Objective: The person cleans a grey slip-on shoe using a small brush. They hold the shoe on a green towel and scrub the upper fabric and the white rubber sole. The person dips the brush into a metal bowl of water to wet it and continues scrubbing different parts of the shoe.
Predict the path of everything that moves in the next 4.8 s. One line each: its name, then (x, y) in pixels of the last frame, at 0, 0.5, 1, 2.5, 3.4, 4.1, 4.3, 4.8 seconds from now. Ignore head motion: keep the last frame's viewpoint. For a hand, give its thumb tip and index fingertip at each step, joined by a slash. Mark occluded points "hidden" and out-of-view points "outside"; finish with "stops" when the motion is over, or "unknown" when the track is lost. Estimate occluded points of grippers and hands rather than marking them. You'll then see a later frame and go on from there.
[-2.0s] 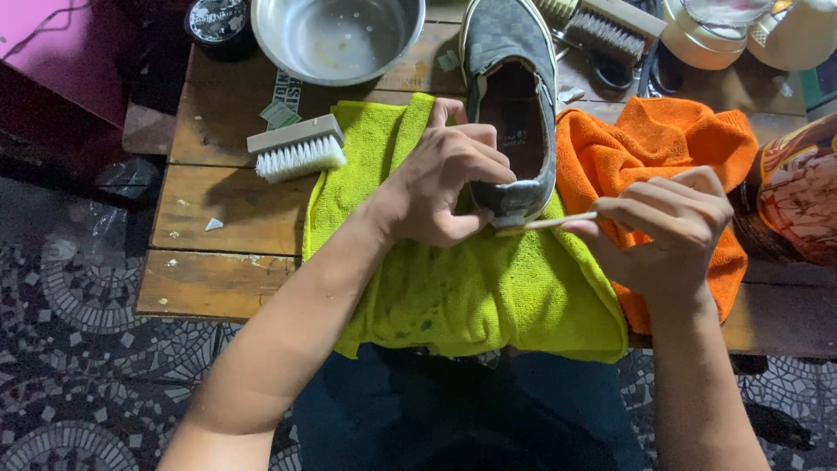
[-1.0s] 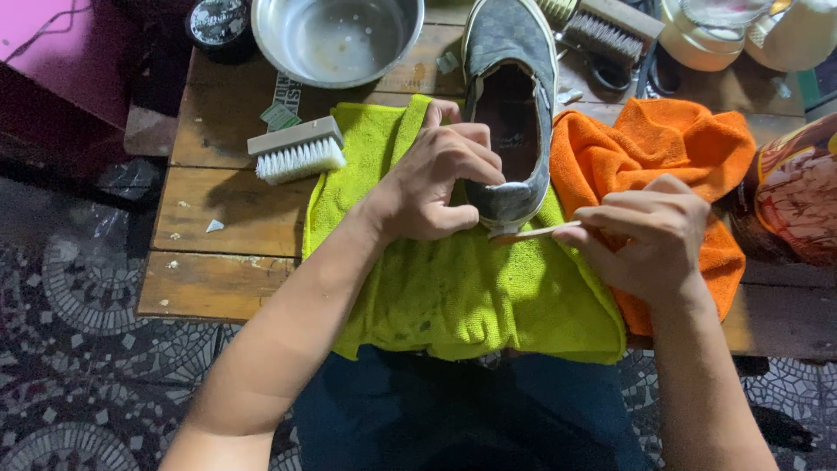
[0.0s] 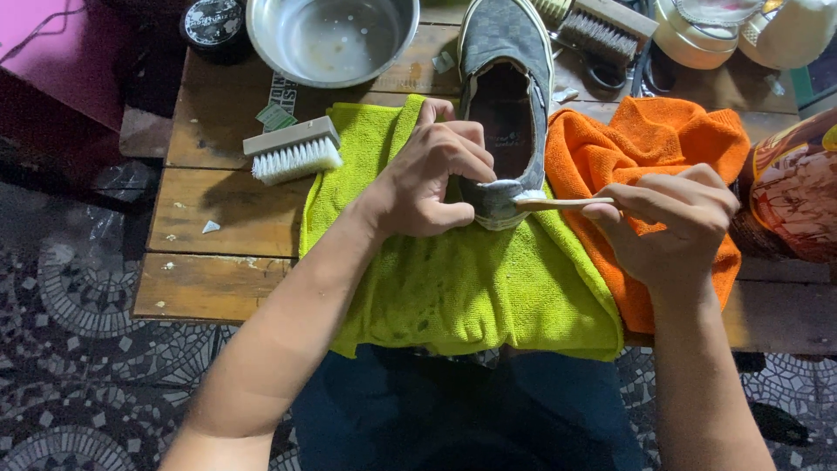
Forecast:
wooden toothbrush: (586, 201) (575, 207) (551, 221) (622, 191) (604, 179) (596, 183) (594, 180) (590, 206)
left hand: (468, 212)/(481, 206) (466, 211)/(471, 208) (464, 210)/(500, 193) (471, 214)/(493, 202) (499, 224)/(497, 207) (526, 226)/(486, 207) (527, 225)/(485, 205) (521, 228)/(479, 204)
right hand: (581, 200)/(602, 204) (573, 204)/(594, 213) (543, 224)/(581, 219) (630, 193)/(625, 200) (610, 177)/(612, 189) (609, 190)/(613, 193) (616, 189)/(611, 188) (607, 207)/(603, 211)

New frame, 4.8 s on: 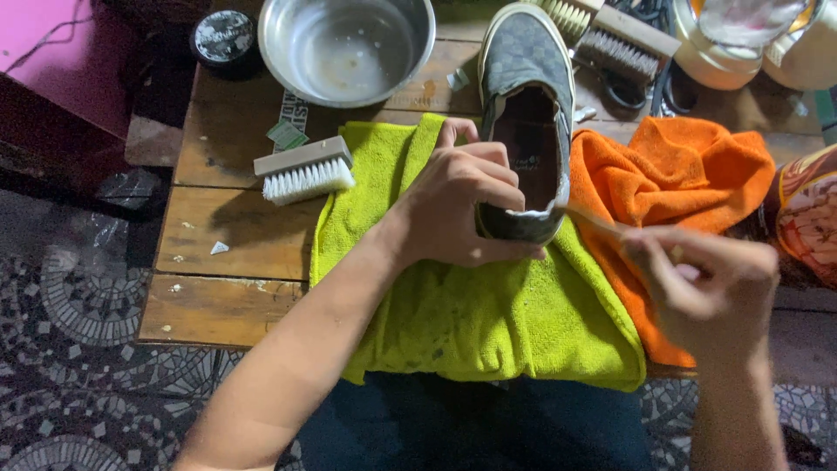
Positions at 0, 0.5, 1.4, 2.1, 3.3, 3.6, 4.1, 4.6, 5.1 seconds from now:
wooden toothbrush: (615, 232) (647, 219) (589, 247) (571, 263) (576, 253) (556, 261) (587, 259) (577, 258) (572, 257)
left hand: (546, 259)/(501, 232) (537, 260)/(529, 210) (513, 233)/(515, 224) (510, 249)/(494, 228) (510, 244)/(492, 220) (511, 242)/(483, 220) (519, 246)/(502, 228) stops
right hand: (633, 233)/(628, 237) (658, 226)/(651, 236) (601, 245)/(614, 237) (567, 259)/(593, 262) (570, 249)/(601, 250) (548, 257)/(590, 265) (580, 255)/(624, 262) (566, 255)/(601, 261) (549, 259)/(586, 259)

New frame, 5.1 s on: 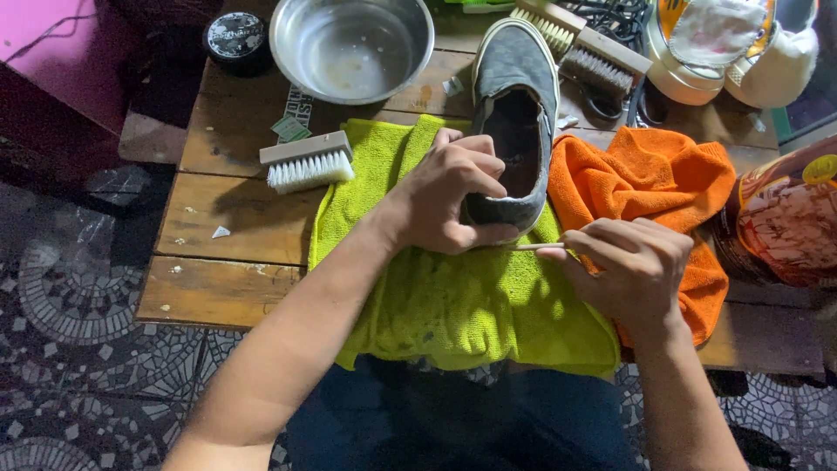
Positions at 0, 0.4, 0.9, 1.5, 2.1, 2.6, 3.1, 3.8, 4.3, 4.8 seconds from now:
wooden toothbrush: (553, 245) (562, 244) (542, 248) (543, 250) (539, 252) (555, 248) (645, 189) (587, 147) stops
orange cloth: (642, 216) (642, 216) (642, 216) (642, 216) (642, 216) (642, 216) (642, 216) (644, 235) (631, 259) (632, 255)
left hand: (509, 236)/(486, 220) (514, 236)/(497, 220) (508, 233)/(476, 218) (508, 230)/(484, 220) (508, 232)/(466, 216) (509, 231)/(474, 218) (511, 227)/(496, 210) (532, 226)/(499, 211) (544, 223)/(510, 213) (538, 220)/(498, 213)
right hand: (533, 247)/(566, 249) (554, 241)/(582, 246) (536, 247)/(572, 250) (539, 248)/(574, 253) (531, 251)/(567, 255) (547, 244)/(577, 247) (661, 187)/(663, 206) (597, 222)/(609, 221) (497, 257)/(506, 262) (520, 250)/(522, 250)

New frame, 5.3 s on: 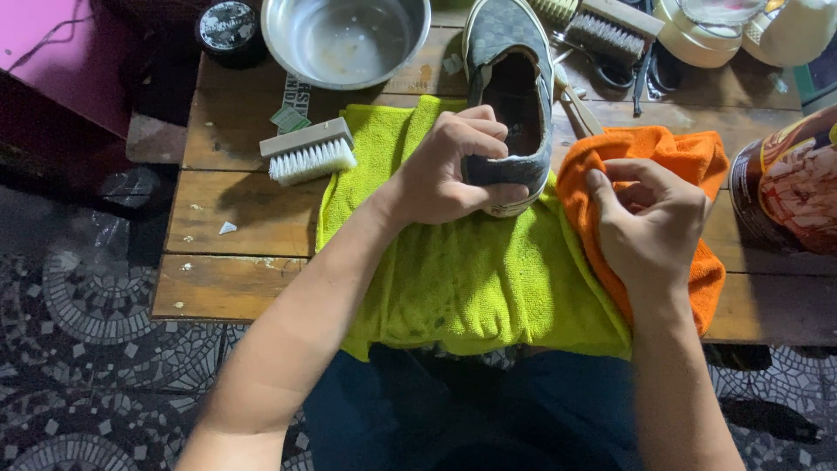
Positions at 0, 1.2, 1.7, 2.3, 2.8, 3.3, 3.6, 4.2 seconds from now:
grey slip-on shoe: (509, 102) (508, 89) (501, 96) (503, 94) (511, 84) (517, 64) (500, 63) (478, 82)
wooden toothbrush: (586, 119) (586, 119) (586, 119) (586, 119) (586, 119) (695, 25) outside outside
orange cloth: (646, 222) (646, 228) (710, 203) (647, 204) (644, 179) stops
left hand: (528, 198)/(485, 190) (542, 172)/(499, 171) (534, 182)/(486, 180) (525, 194)/(493, 184) (534, 194)/(500, 170) (505, 116)/(518, 126) (494, 109)/(479, 136) (495, 133)/(470, 143)
right hand: (591, 169)/(594, 172) (584, 175)/(582, 178) (772, 116)/(768, 115) (598, 146)/(633, 127) (570, 132)/(610, 137) outside/(677, 49) (642, 28)/(627, 41) (436, 6)/(432, 12)

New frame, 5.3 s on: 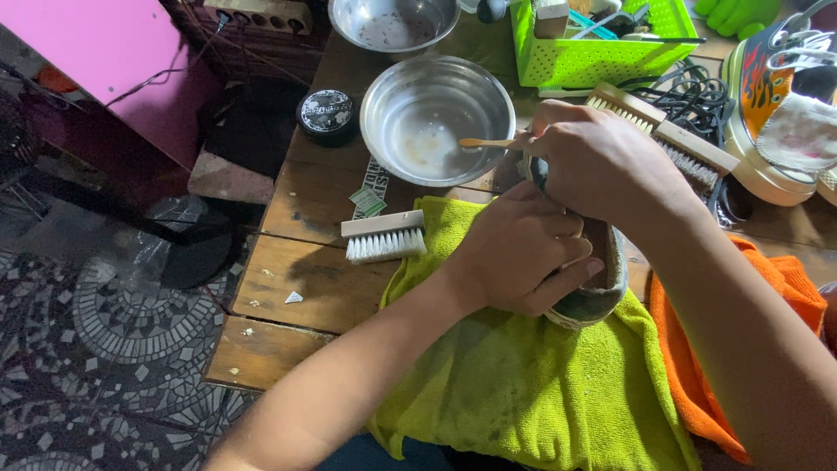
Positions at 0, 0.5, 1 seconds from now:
wooden toothbrush: (519, 144) (524, 150) (556, 271)
left hand: (599, 265)/(578, 264) (588, 254)/(562, 254) (478, 156)/(509, 177)
right hand: (569, 168)/(531, 159) (563, 180)/(547, 170) (619, 291)/(579, 281)

